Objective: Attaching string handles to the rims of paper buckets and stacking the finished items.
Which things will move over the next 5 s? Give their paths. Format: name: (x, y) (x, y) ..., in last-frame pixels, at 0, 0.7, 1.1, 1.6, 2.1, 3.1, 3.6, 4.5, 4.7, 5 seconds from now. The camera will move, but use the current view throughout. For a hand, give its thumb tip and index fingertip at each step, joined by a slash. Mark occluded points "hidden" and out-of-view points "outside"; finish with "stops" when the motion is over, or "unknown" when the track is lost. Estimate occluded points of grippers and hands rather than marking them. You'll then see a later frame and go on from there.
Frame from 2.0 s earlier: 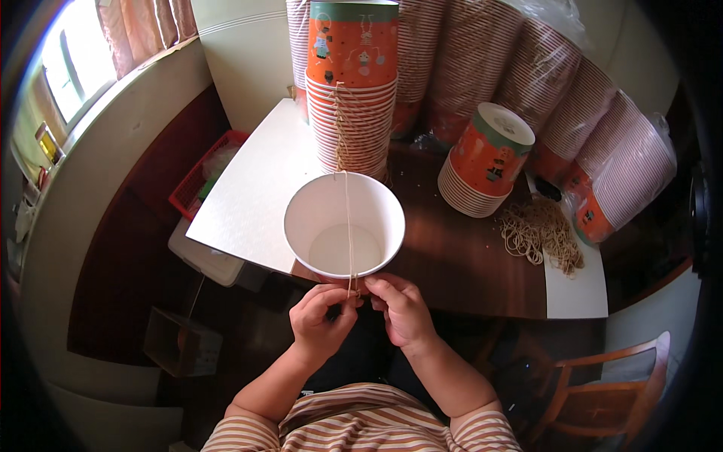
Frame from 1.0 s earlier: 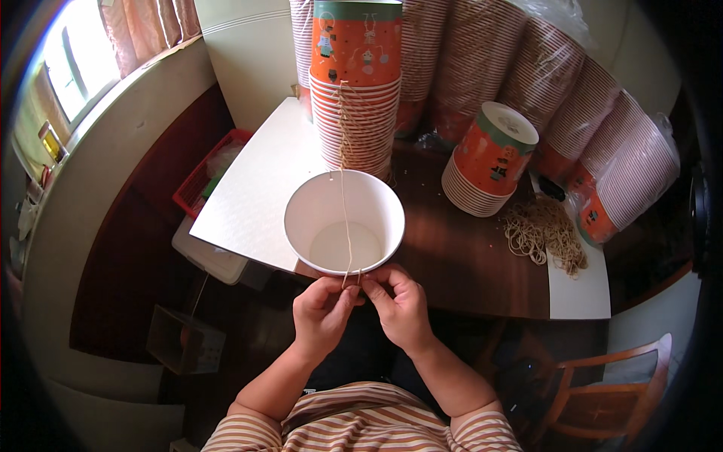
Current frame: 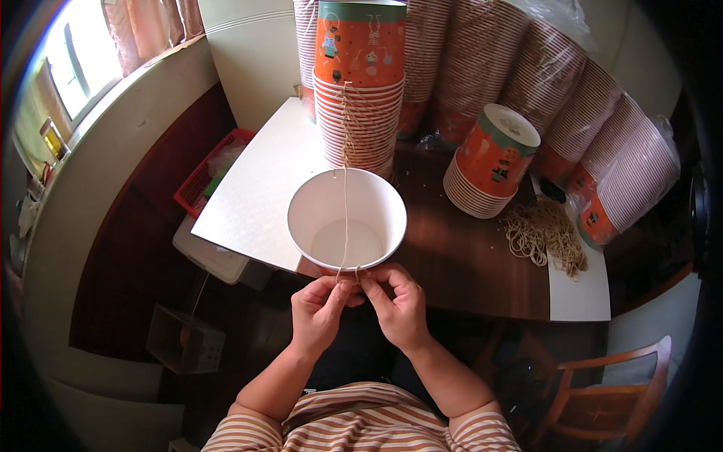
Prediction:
orange paper bucket with green base: (347, 223) (346, 222) (347, 222) (345, 220) (347, 222) (312, 224) (326, 227) (426, 231) (409, 234) (412, 239)
tan twine piece: (346, 240) (344, 239) (342, 239) (330, 244) (330, 246) (314, 257) (306, 264) (390, 235) (381, 287) (375, 287)
left hand: (348, 285)/(354, 281) (350, 285)/(356, 282) (351, 285)/(355, 285) (338, 290)/(347, 291) (349, 296)/(349, 300) (338, 302)/(339, 306) (274, 233)/(260, 200) (362, 277)/(367, 269) (407, 328)/(415, 313) (361, 269)/(358, 247)
right hand: (364, 280)/(365, 276) (365, 280)/(369, 276) (367, 276)/(372, 274) (371, 278)/(372, 276) (354, 287)/(351, 284) (359, 253)/(351, 254) (395, 237)/(386, 236) (460, 279)/(466, 272) (440, 289)/(451, 289) (429, 300)/(442, 289)

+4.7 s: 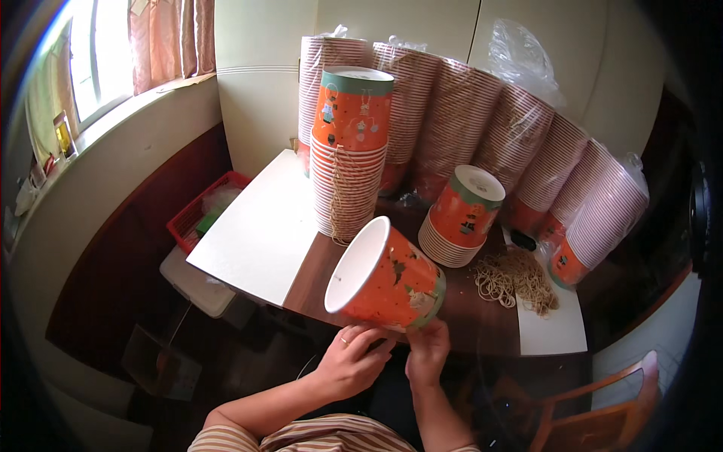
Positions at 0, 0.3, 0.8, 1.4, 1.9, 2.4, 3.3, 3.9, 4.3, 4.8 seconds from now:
orange paper bucket with green base: (385, 277) (388, 282) (385, 286) (394, 288) (390, 292) (390, 292) (467, 105) (360, 84) (359, 99) (355, 103)
tan twine piece: (359, 321) (354, 321) (345, 321) (357, 313) (366, 307) (360, 304) (349, 211) (341, 131) (343, 147) (341, 151)
left hand: (382, 355)/(389, 341) (343, 299)/(342, 282) (356, 276)/(357, 278) (341, 274)/(354, 270) (355, 301)/(360, 292) (346, 305)/(352, 291) (337, 239)/(337, 215) stops
right hand: (413, 326)/(423, 326) (402, 335)/(414, 326) (389, 339)/(403, 330) (425, 319)/(412, 308) (423, 321)/(409, 310) (421, 320)/(406, 308) (517, 150)/(513, 144) (402, 70)/(407, 59) (394, 83)/(401, 72) (389, 90)/(399, 78)

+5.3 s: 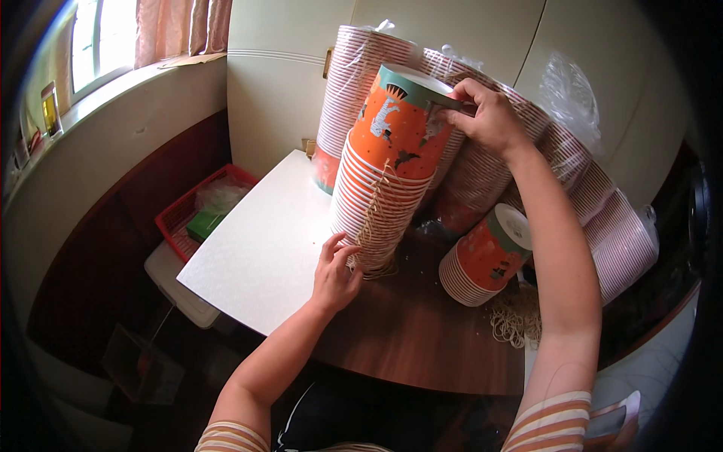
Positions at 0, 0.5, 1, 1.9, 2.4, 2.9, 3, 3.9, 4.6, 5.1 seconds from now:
orange paper bucket with green base: (495, 247) (495, 247) (495, 247) (542, 203) (435, 300) (430, 320) stops
tan twine piece: hidden hidden hidden hidden hidden hidden (491, 326) (461, 356) (458, 371) (465, 372)
left hand: (358, 267)/(358, 248) (358, 267)/(357, 248) (356, 267)/(354, 251) (369, 286)/(370, 280) (402, 283)/(403, 268) (398, 284)/(405, 274) (397, 282)/(398, 272) (438, 392)/(437, 391) (424, 398)/(429, 399) (419, 411)/(419, 402)
right hand: (444, 115)/(458, 103) (441, 115)/(455, 101) (481, 187)/(495, 171) (565, 205)/(573, 201) (479, 340)/(476, 336) (498, 316)/(500, 316) (495, 323)/(496, 323) (446, 399)/(449, 397) (455, 405)/(459, 399) (426, 405)/(429, 402)

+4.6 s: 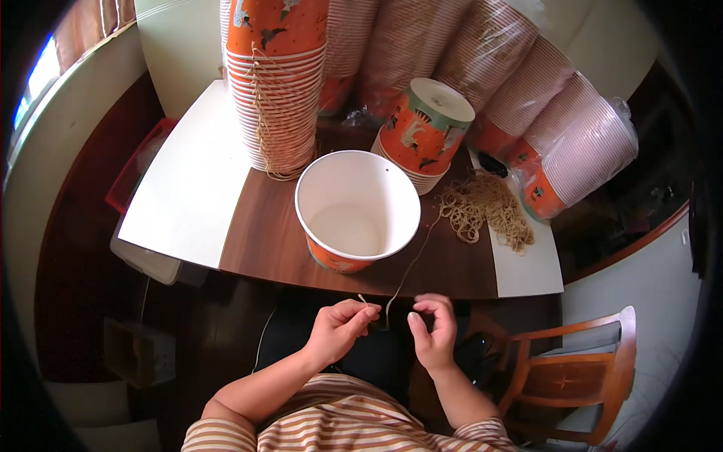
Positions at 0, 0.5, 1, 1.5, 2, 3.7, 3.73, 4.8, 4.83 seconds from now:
tan twine piece: (407, 272) (411, 272) (410, 275) (412, 275) (412, 274) (340, 231) (341, 231) (333, 244) (333, 244)
left hand: (371, 309)/(379, 310) (365, 326)/(364, 314) (353, 325)/(356, 331) (355, 335)/(352, 334) (350, 335)/(348, 332) (312, 272)/(308, 260) (313, 270)/(309, 256) (325, 260)/(318, 246) (326, 260)/(319, 245)
right hand: (411, 315)/(414, 307) (371, 317)/(373, 313) (363, 327)/(365, 322) (361, 326)/(364, 324) (359, 334)/(361, 327) (349, 228)/(352, 226) (347, 229)/(349, 227) (342, 242)/(340, 241) (341, 242)/(339, 241)

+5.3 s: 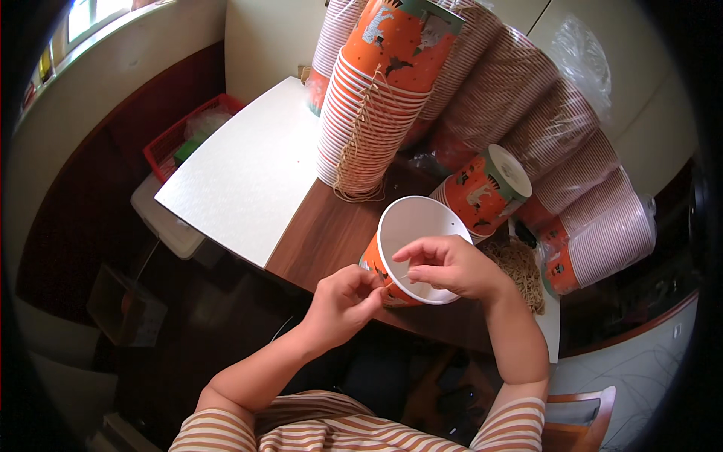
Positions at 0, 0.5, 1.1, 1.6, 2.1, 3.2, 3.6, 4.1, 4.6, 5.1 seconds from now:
orange paper bucket with green base: (420, 251) (426, 253) (433, 259) (433, 258) (433, 258) (432, 257) (434, 260) (429, 265) stops
tan twine piece: (396, 281) (407, 305) (404, 306) (402, 303) (405, 302) (402, 300) (414, 299) (410, 316) (408, 314) (394, 322)
left hand: (380, 291)/(378, 288) (369, 295)/(372, 297) (389, 321)/(387, 315) (387, 324)/(387, 317) (387, 324)/(387, 316) (384, 321)/(391, 305) (389, 291)/(391, 289) (399, 313)/(405, 307) (394, 313)/(399, 315) (372, 319)/(392, 307)
right hand: (411, 277)/(399, 267) (406, 323)/(405, 312) (385, 323)/(398, 312) (387, 321)/(395, 313) (387, 319)/(395, 313) (393, 312)/(395, 308) (435, 303)/(436, 286) (381, 346)/(384, 333) (419, 339)/(431, 328) (404, 331)/(410, 328)

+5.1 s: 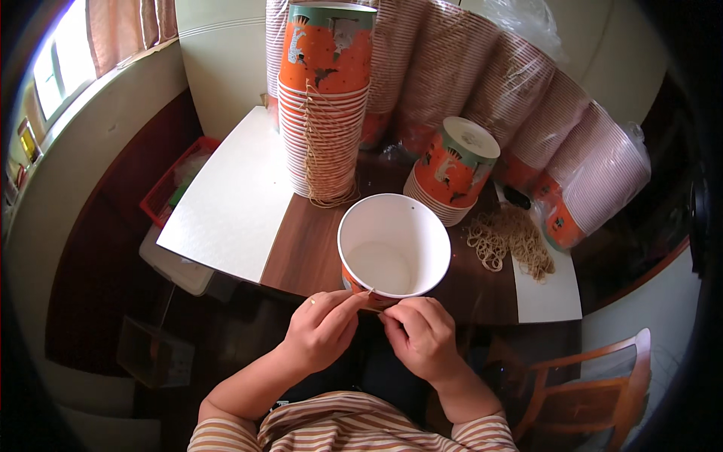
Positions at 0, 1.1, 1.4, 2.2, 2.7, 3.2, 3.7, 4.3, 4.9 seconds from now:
orange paper bucket with green base: (393, 249) (353, 232) (351, 232) (353, 233) (346, 232) (341, 234) (336, 234) stops
tan twine piece: (374, 308) (349, 293) (347, 294) (349, 295) (351, 293) (351, 292) (350, 296) stops
left hand: (355, 310)/(365, 294) (347, 296)/(337, 284) (348, 298)/(336, 280) (348, 301)/(337, 281) (349, 304)/(339, 287) (347, 306)/(347, 295) (341, 304)/(345, 299) (335, 298)/(339, 292) (348, 304)/(345, 288)
right hand: (388, 316)/(389, 311) (367, 294)/(356, 286) (381, 299)/(383, 290) (360, 296)/(360, 290) (361, 293)/(353, 286) (361, 295)/(354, 291) (359, 290)/(350, 287) (367, 285)/(361, 280) (350, 298)/(348, 295)

